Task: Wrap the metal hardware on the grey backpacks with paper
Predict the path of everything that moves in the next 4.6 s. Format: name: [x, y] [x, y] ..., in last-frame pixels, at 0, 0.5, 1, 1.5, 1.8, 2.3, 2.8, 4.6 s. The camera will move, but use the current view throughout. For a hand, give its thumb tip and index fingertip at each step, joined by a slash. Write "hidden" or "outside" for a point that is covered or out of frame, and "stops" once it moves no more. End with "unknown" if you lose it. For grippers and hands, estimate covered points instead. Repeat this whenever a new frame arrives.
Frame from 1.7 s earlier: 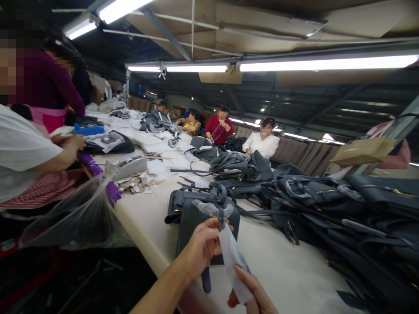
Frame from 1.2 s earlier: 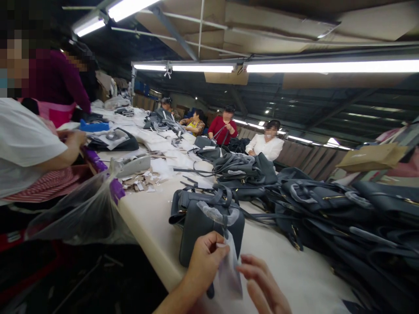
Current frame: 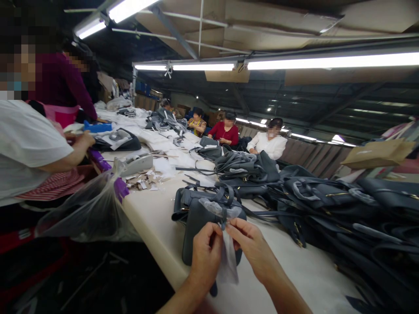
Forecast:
white tissue paper sheet: [227, 256] [222, 248] [228, 252] [242, 257] [247, 264] [233, 265] [231, 264] [228, 245]
left hand: [221, 234]/[222, 242] [228, 233]/[221, 243] [234, 237]/[225, 244] [241, 241]/[232, 247] [238, 237]/[231, 242] [238, 240]/[230, 248] [236, 240]/[226, 245] [232, 230]/[229, 237]
right hand: [223, 225]/[224, 234] [222, 226]/[221, 230] [232, 237]/[232, 236] [249, 273]/[246, 273] [265, 272]/[258, 266] [236, 238]/[233, 244] [233, 237]/[230, 237] unknown

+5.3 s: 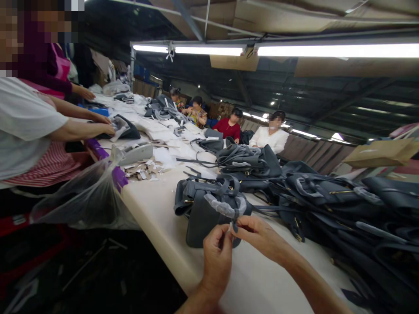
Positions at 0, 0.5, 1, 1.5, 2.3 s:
white tissue paper sheet: [231, 234] [229, 237] [225, 231] [224, 240] [222, 258]
left hand: [234, 231]/[237, 233] [225, 227]/[219, 230] [220, 235]/[221, 236] [220, 232]/[226, 232] [228, 243]/[219, 239]
right hand: [233, 229]/[239, 240] [233, 232]/[233, 243] [226, 229]/[230, 240] [228, 233]/[233, 241] [229, 240]/[226, 234]

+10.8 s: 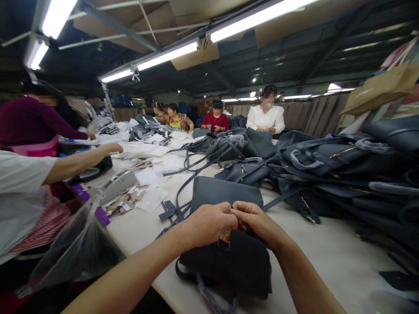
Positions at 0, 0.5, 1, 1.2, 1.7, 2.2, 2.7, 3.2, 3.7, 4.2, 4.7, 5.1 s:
left hand: [227, 228]/[231, 233] [226, 230]/[224, 232] [216, 224]/[219, 231] [227, 231]/[230, 236] [229, 232]/[225, 236] [177, 282]/[172, 291] [210, 237]/[213, 236] [222, 231]/[218, 234] [221, 232]/[217, 235] [219, 220]/[216, 225] [201, 218]/[207, 223] [224, 233]/[220, 237]
right hand: [229, 209]/[238, 220] [224, 213]/[234, 220] [225, 211]/[234, 221] [226, 211]/[234, 221] [224, 218]/[232, 223] [221, 213]/[231, 222] stops

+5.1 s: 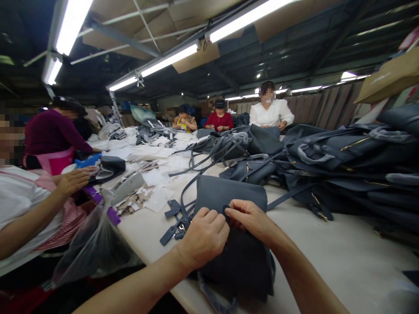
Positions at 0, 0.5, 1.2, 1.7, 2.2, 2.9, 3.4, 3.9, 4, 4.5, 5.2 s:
grey backpack with gold clasp and loose straps: [231, 234] [230, 231] [224, 229] [222, 228] [226, 239] [226, 257] [228, 256] [234, 247] [231, 245] [236, 250] [240, 254]
left hand: [227, 228]/[223, 233] [221, 216]/[221, 221] [168, 201]/[175, 202] [193, 239]/[188, 203] [198, 265]/[198, 281] [183, 292]/[199, 277] [183, 282]/[204, 243] [203, 279]/[212, 261] [185, 275]/[182, 287] [208, 248]/[219, 247] [207, 203]/[206, 209]
right hand: [223, 211]/[233, 219] [224, 208]/[232, 218] [223, 207]/[228, 216] [217, 214]/[218, 223] [229, 221]/[228, 231] unknown

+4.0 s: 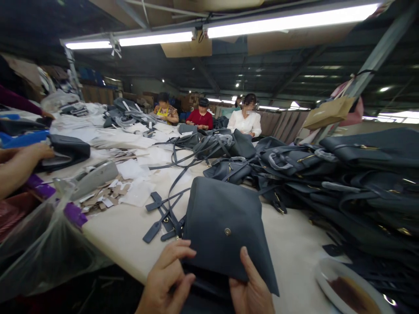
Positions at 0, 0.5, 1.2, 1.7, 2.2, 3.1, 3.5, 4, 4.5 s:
grey backpack with gold clasp and loose straps: [226, 239] [229, 243] [226, 246] [228, 249] [224, 250] [216, 238] [215, 230] [220, 231] [215, 226]
left hand: [187, 274]/[183, 286] [210, 244]/[221, 243] [206, 200]/[203, 206] [196, 255]/[192, 267] [125, 238]/[132, 236] [167, 274]/[170, 290] [172, 252]/[178, 234] [174, 240]/[186, 232] [166, 225]/[174, 218]
right hand: [241, 248]/[240, 236] [240, 256]/[240, 245] [240, 259]/[240, 250] [244, 259]/[242, 247] outside [241, 241]/[239, 240] [240, 224]/[240, 235] [248, 232]/[245, 232] [241, 218]/[238, 219]

